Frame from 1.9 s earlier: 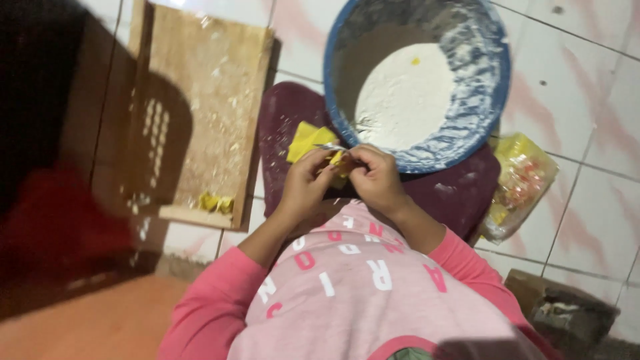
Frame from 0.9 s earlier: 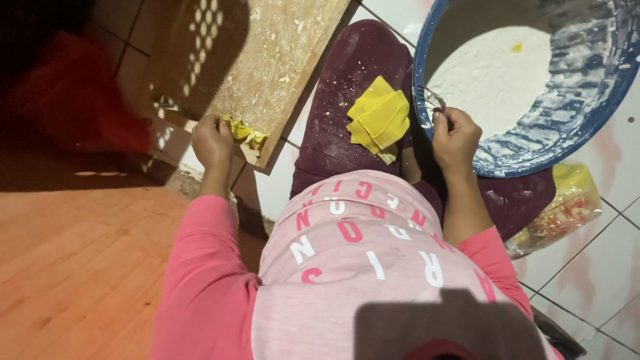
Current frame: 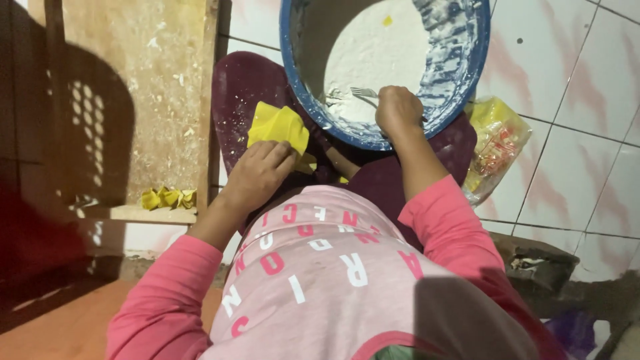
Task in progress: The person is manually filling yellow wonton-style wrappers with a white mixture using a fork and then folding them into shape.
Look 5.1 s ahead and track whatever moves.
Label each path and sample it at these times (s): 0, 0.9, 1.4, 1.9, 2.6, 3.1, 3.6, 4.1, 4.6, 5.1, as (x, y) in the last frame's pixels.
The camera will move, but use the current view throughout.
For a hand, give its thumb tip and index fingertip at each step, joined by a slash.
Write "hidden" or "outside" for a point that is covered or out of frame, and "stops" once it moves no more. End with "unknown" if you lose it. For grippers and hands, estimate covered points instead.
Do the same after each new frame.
metal fork: (374, 96) (352, 100) (343, 96) (332, 129) (334, 147) (332, 151) (293, 144) (291, 138) (291, 137) (295, 142)
yellow wonton wrapper: (279, 128) (284, 129) (295, 125) (302, 123) (306, 131) (306, 136) (279, 138) (275, 140) stops
left hand: (294, 160)/(294, 157) (293, 149)/(293, 148) (270, 120)/(276, 120) (277, 122)/(286, 129) (279, 117)/(304, 102) (284, 129)/(298, 112) (257, 143)/(253, 116) (282, 156)/(284, 157) (281, 158)/(281, 159) (279, 164)/(280, 163)
right hand: (382, 102)/(381, 104) (356, 104)/(352, 104) (339, 113)/(343, 114) (337, 136)/(333, 131) (332, 138)/(326, 130) (332, 142)/(329, 142) (296, 157)/(295, 154) (288, 152)/(291, 156) (291, 152)/(294, 157) (295, 154)/(297, 152)

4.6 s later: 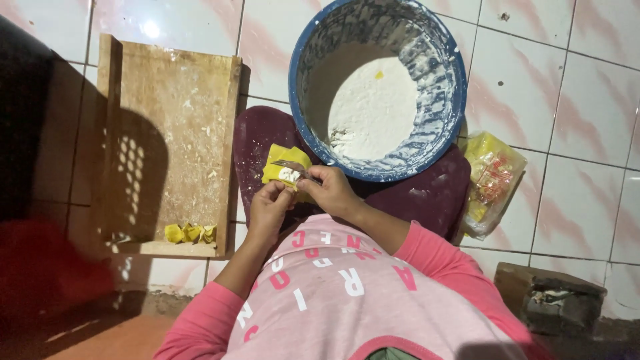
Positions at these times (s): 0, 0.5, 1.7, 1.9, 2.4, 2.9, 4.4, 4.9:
metal fork: (300, 169) (304, 173) (287, 200) (287, 204) (302, 182) (314, 173) (326, 168) (327, 169)
yellow wonton wrapper: (286, 174) (286, 174) (284, 173) (282, 171) (294, 173) (295, 174) (302, 178) (296, 179)
left hand: (292, 189)/(292, 191) (290, 194)/(291, 193) (257, 166)/(271, 174) (252, 164)/(279, 156) (261, 159)/(297, 150) (272, 165)/(289, 148) (286, 177)/(304, 168) (286, 178)/(297, 168)
right hand: (300, 182)/(303, 186) (304, 184)/(305, 182) (294, 196)/(292, 190) (294, 197)/(292, 193) (314, 171)/(305, 176) (315, 171)/(315, 170) (313, 178)/(318, 160) (307, 175)/(310, 173)

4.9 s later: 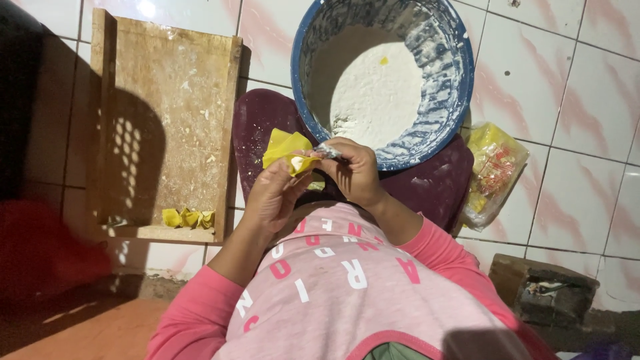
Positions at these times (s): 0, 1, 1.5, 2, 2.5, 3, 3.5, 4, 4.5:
metal fork: (331, 153) (313, 163) (315, 148) (324, 143) (313, 144) (304, 156) (341, 124) (339, 120) (339, 119)
yellow wonton wrapper: (299, 163) (303, 171) (302, 164) (302, 164) (306, 159) (297, 168) (179, 176) (152, 217) (153, 213)
left hand: (289, 161)/(300, 152) (301, 169)/(303, 160) (294, 164)/(299, 154) (295, 165)/(299, 155) (301, 167)/(302, 152) (312, 178)/(303, 160) (194, 173)/(184, 170) (157, 217)/(150, 221) (179, 218)/(171, 215)
right hand: (310, 158)/(314, 156) (308, 164)/(307, 163) (318, 158)/(314, 157) (314, 154)/(315, 161) (306, 169)/(314, 158) (319, 164)/(306, 161) (342, 127)/(341, 125) stops

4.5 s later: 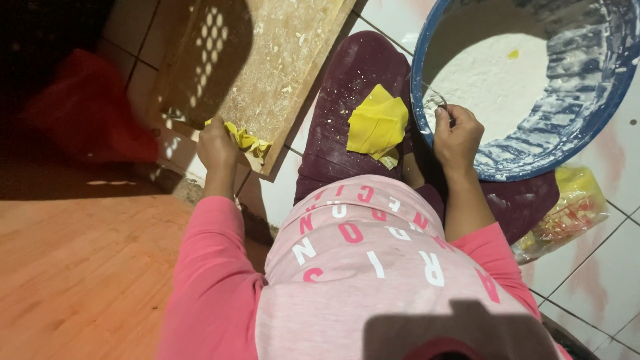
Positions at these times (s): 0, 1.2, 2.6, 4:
metal fork: (442, 102) (443, 103) (444, 107) (474, 126)
yellow wonton wrapper: (213, 123) (213, 126) (232, 131) (232, 131)
yellow wonton wrapper: (378, 121) (378, 121) (396, 109) (365, 125)
left hand: (231, 137)/(225, 131) (233, 144)/(233, 147) (398, 139)/(406, 127) (362, 107)/(369, 108)
right hand: (440, 109)/(439, 111) (440, 109)/(440, 111) (438, 113)/(438, 113) (486, 137)/(480, 141)

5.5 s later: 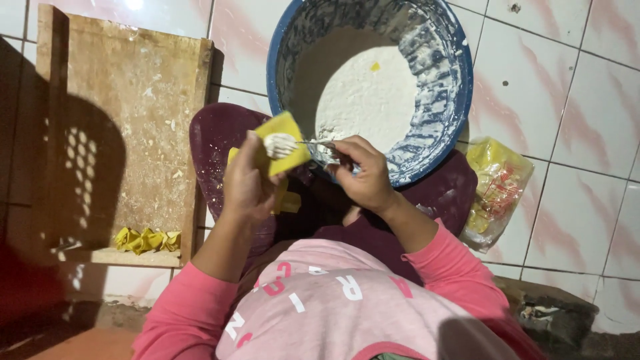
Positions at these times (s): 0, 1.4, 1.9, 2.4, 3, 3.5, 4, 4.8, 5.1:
metal fork: (326, 144) (328, 177) (346, 147) (329, 160) (295, 167) (322, 139) (326, 139) (364, 150) (364, 148)
yellow wonton wrapper: (281, 144) (313, 167) (319, 164) (317, 159) (283, 176) (114, 230) (123, 230) (113, 230) (113, 230)
yellow wonton wrapper: (236, 160) (236, 160) (236, 160) (236, 160) (236, 160) (236, 160) (236, 160) (261, 165) (261, 175)
left hand: (254, 136)/(269, 139) (316, 167)/(315, 156) (309, 164)/(313, 153) (312, 165)/(309, 149) (288, 179)/(282, 165) (111, 235)/(104, 238) (121, 238)/(110, 242) (275, 189)/(273, 186) (246, 166)/(249, 175)
right hand: (329, 162)/(328, 144) (319, 171)/(316, 161) (338, 153)/(335, 142) (312, 175)/(323, 155) (294, 169)/(294, 169) (326, 150)/(323, 146) (332, 150)/(331, 143) (372, 151)/(370, 153) (377, 153)/(372, 156)

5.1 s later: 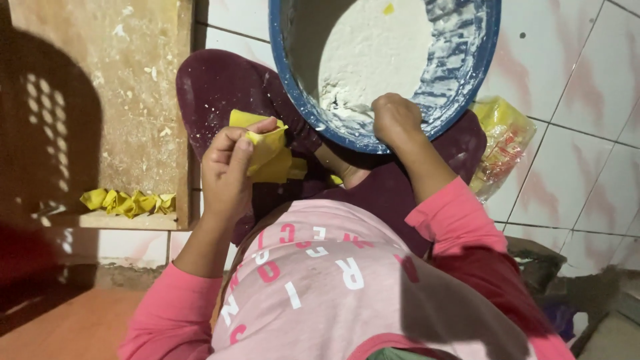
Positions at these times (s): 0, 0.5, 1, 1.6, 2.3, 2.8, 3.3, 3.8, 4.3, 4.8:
metal fork: (368, 108) (364, 111) (353, 104) (343, 95) (345, 92) (334, 102) (345, 83) (338, 80) (288, 98) (312, 91)
yellow wonton wrapper: (264, 145) (285, 119) (304, 69) (307, 90) (315, 116) (315, 107) (317, 101) (328, 91) (233, 138) (70, 206)
left hand: (247, 136)/(250, 146) (273, 114)/(276, 108) (283, 50)/(297, 73) (278, 74)/(296, 73) (315, 91)/(330, 93) (316, 108)/(318, 94) (311, 99)/(312, 89) (317, 104)/(325, 72) (233, 140)/(231, 125) (66, 214)/(55, 219)
right hand: (382, 114)/(376, 117) (370, 113)/(366, 114) (362, 107)/(356, 105) (359, 105)/(356, 93) (324, 95)/(328, 71) (331, 96)/(324, 92) (342, 94)/(338, 86) (327, 90)/(326, 85) (295, 111)/(290, 110) (308, 104)/(312, 112)

